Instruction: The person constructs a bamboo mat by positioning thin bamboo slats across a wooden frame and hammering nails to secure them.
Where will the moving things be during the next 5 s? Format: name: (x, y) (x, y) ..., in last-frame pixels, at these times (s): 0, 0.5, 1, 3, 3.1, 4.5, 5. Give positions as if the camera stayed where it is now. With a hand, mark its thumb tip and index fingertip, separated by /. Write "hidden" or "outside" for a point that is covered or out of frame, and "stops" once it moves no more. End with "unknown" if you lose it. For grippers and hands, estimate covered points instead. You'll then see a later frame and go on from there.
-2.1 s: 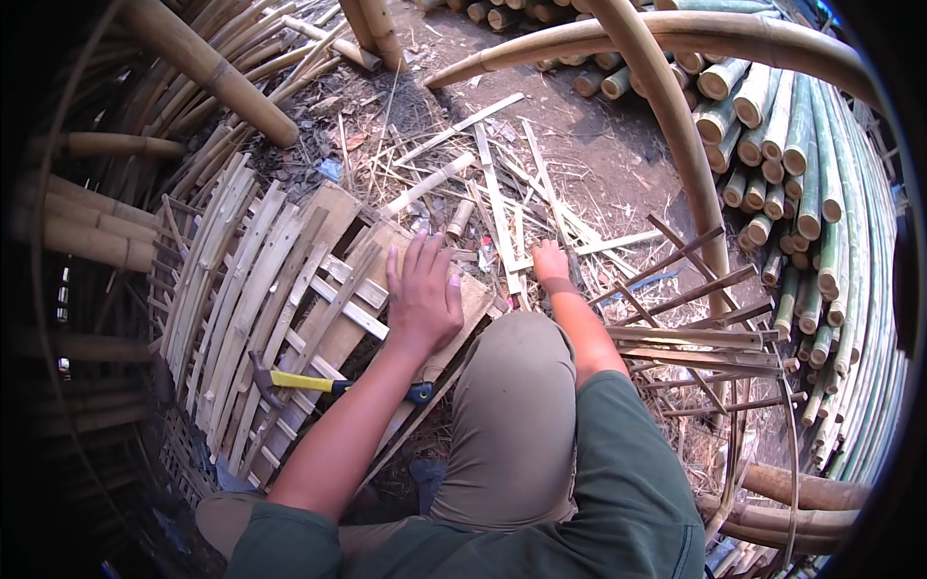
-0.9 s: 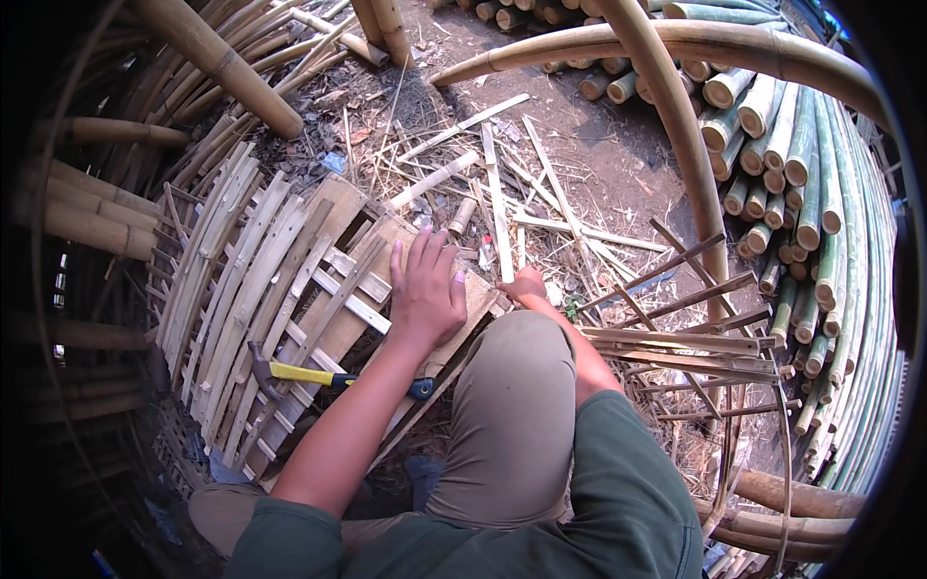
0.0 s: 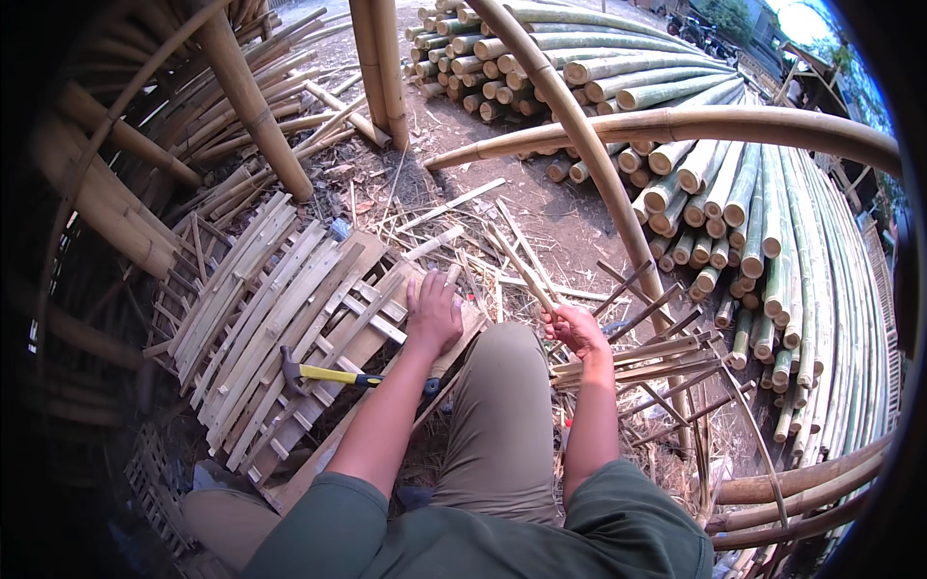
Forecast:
claw hammer with yellow and black handle: (352, 378) (352, 378) (352, 378) (613, 420) (614, 421) (648, 428) (595, 453)
long flat bamboo slat: (524, 272) (416, 300) (220, 414) (693, 474) (687, 471) (642, 425) (637, 418)
left hand: (457, 303)/(452, 285) (414, 320)/(393, 273) (237, 360)/(242, 345) (633, 409)/(625, 403) (626, 407)/(621, 401) (625, 346)/(636, 330) (614, 338)/(624, 318)
right hand: (553, 308)/(547, 313) (564, 321)/(552, 302) (425, 370)/(405, 357) (608, 419)/(601, 439) (607, 418)/(600, 439) (648, 451)/(649, 454) (598, 467)/(600, 473)

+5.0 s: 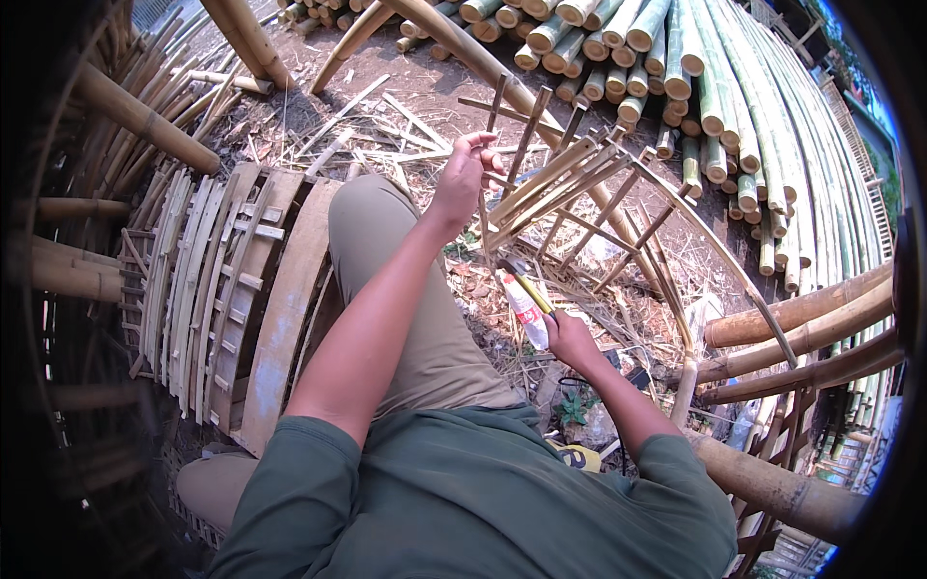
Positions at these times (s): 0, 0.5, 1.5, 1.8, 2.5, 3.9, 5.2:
claw hammer with yellow and black handle: (542, 304) (543, 286) (581, 246) (526, 322) (623, 295) (272, 227) hidden
long flat bamboo slat: (482, 214) (484, 228) (475, 222) (469, 227) (492, 245) (172, 289) (159, 304)
left hand: (482, 160)/(493, 140) (498, 169)/(519, 159) (474, 149)/(502, 149) (453, 156)/(479, 149) (502, 206)/(478, 223) (121, 387)/(124, 371) (155, 374)/(162, 353)
right hand: (545, 317)/(553, 324) (550, 300)/(556, 310) (574, 268)/(569, 280) (531, 337)/(540, 347) (626, 309)/(627, 332) (291, 234)/(310, 250) (171, 352)/(193, 355)

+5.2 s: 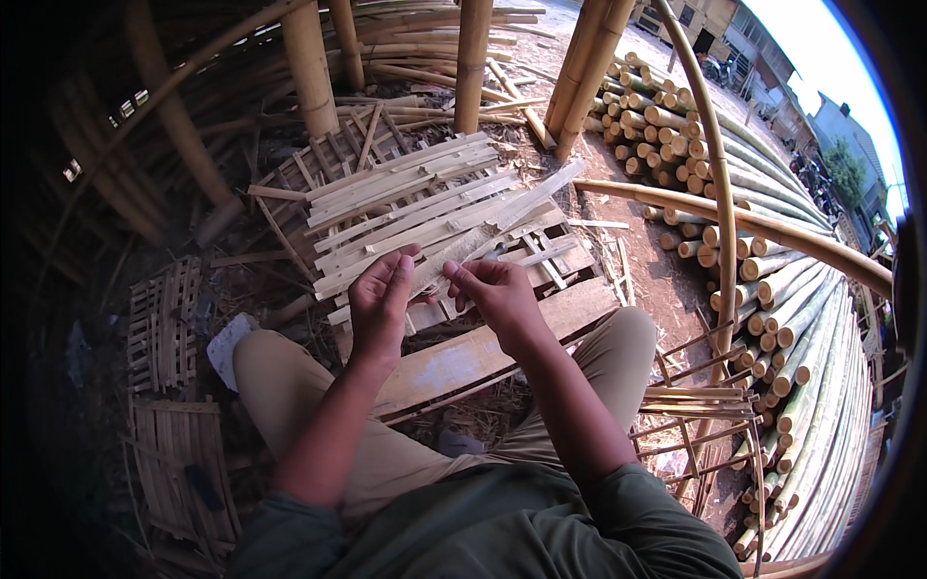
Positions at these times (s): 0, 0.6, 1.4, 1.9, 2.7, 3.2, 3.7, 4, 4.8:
claw hammer with yellow and black handle: hidden (511, 313) (511, 313) (511, 313) (521, 290) (581, 233) (595, 241) (589, 244) (579, 250)
long flat bamboo slat: (490, 229) (512, 234) (474, 165) (459, 200) (408, 192) (418, 218) (439, 273) (447, 282) (447, 282)
left hand: (405, 258)/(420, 251) (423, 264)/(434, 258) (379, 249)/(388, 240) (378, 257)/(384, 249) (302, 251)/(308, 245) (301, 264)/(308, 258) (322, 291)/(331, 286) (327, 306)/(337, 298) (332, 321)/(317, 289)
right hand: (447, 267)/(449, 289) (475, 281)/(474, 297) (576, 295)/(573, 295) (604, 192)/(610, 186) (526, 318)/(530, 320) (563, 241)/(570, 266) (578, 237)/(586, 255) (571, 238)/(579, 258) (565, 242)/(574, 259)

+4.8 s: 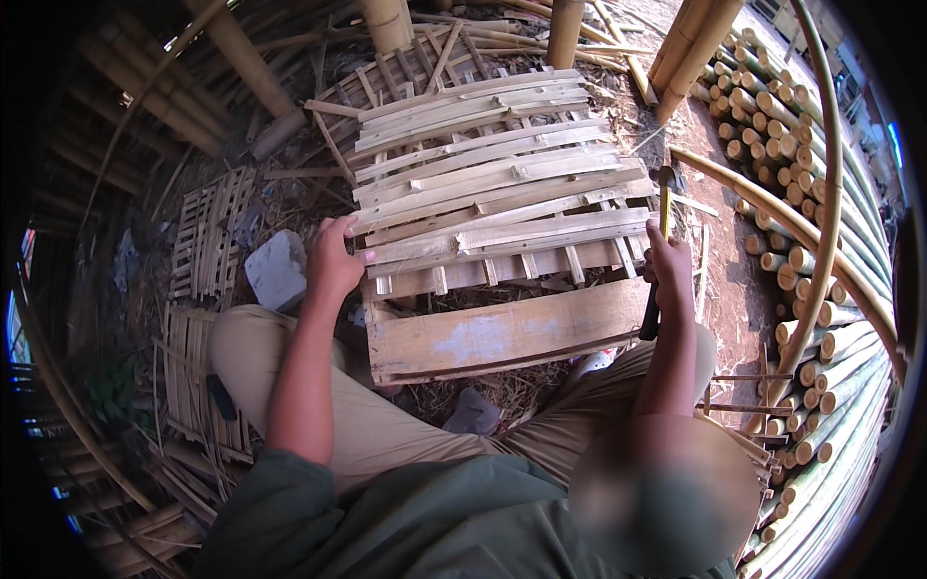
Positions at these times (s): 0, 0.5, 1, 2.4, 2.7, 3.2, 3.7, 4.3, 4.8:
claw hammer with yellow and black handle: (662, 243) (656, 243) (648, 243) (666, 241) (685, 246) (679, 243) (676, 243) (670, 245) (668, 246)
long flat bamboo slat: (504, 234) (503, 235) (499, 236) (504, 235) (508, 239) (514, 258) (515, 262) stops
left hand: (367, 257)/(356, 220) (366, 250)/(365, 216) (435, 288)/(443, 251) (414, 258)/(429, 236) (400, 272)/(419, 248) (407, 285)/(427, 263) (420, 293)/(423, 270) (425, 298)/(436, 274) (422, 295)/(431, 269)
right hand: (648, 221)/(654, 245) (643, 222)/(647, 250) (636, 224)/(637, 252) (653, 220)/(653, 252) (672, 222)/(669, 247) (665, 223)/(665, 250) (662, 223)/(661, 251) (654, 225)/(660, 250) (651, 227)/(658, 252)

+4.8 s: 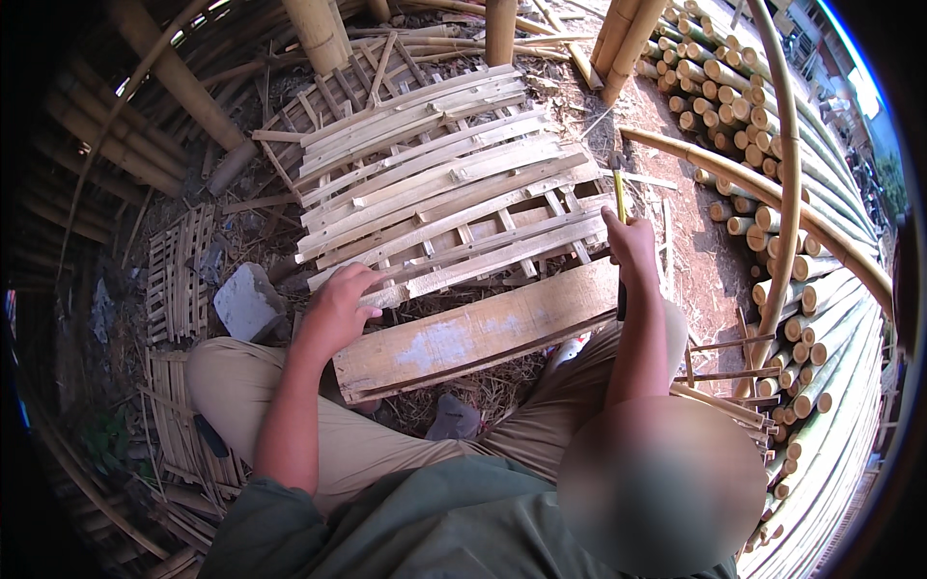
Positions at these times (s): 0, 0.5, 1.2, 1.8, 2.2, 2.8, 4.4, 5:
claw hammer with yellow and black handle: (621, 226) (566, 219) (539, 229) (542, 236) stops
clear plastic bag of nails: (453, 420) (453, 420) (453, 420) (453, 420) (450, 413) hidden (437, 327) (434, 339)
left hand: (378, 310)/(383, 283) (375, 312)/(380, 288) (380, 311)/(384, 284) (417, 291)/(418, 274) (457, 301)/(464, 287) (448, 303)/(456, 291) (431, 297)/(429, 293) (396, 330)/(411, 306)
right hand: (602, 209)/(613, 233) (559, 228)/(568, 239) (550, 222)/(565, 230) (469, 387)/(489, 389) (462, 427)/(454, 424) (465, 409)/(461, 406) (477, 311)/(496, 279) (452, 322)/(468, 320)

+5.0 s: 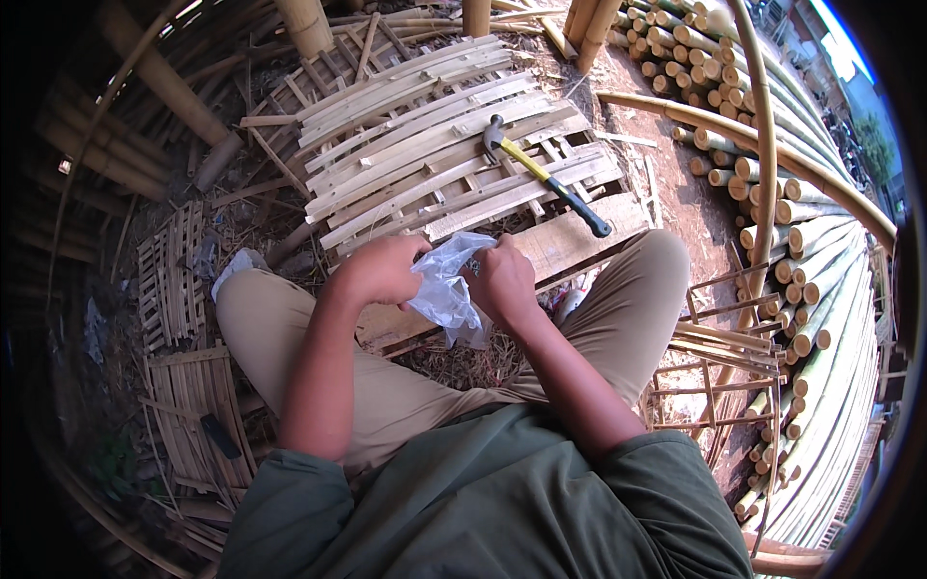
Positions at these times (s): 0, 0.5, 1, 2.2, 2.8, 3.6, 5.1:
claw hammer with yellow and black handle: (546, 177) (546, 177) (546, 177) (546, 177) (546, 177) (543, 184) (638, 146)
clear plastic bag of nails: (452, 287) (453, 287) (454, 283) (473, 364) (491, 369) stops
small metal nail: hidden hidden hidden hidden (500, 271) (470, 251) (555, 170)
left hand: (415, 279)/(426, 257) (413, 280)/(425, 257) (417, 280)/(429, 253) (456, 307)/(462, 276) (496, 279)/(495, 263) (473, 247)/(470, 246) (557, 174)/(553, 170)
right hand: (467, 270)/(482, 267) (471, 266)/(479, 261) (483, 255)/(485, 253) (501, 341)/(497, 342) (494, 281)/(497, 288) (560, 198)/(561, 193) (625, 166)/(623, 174)

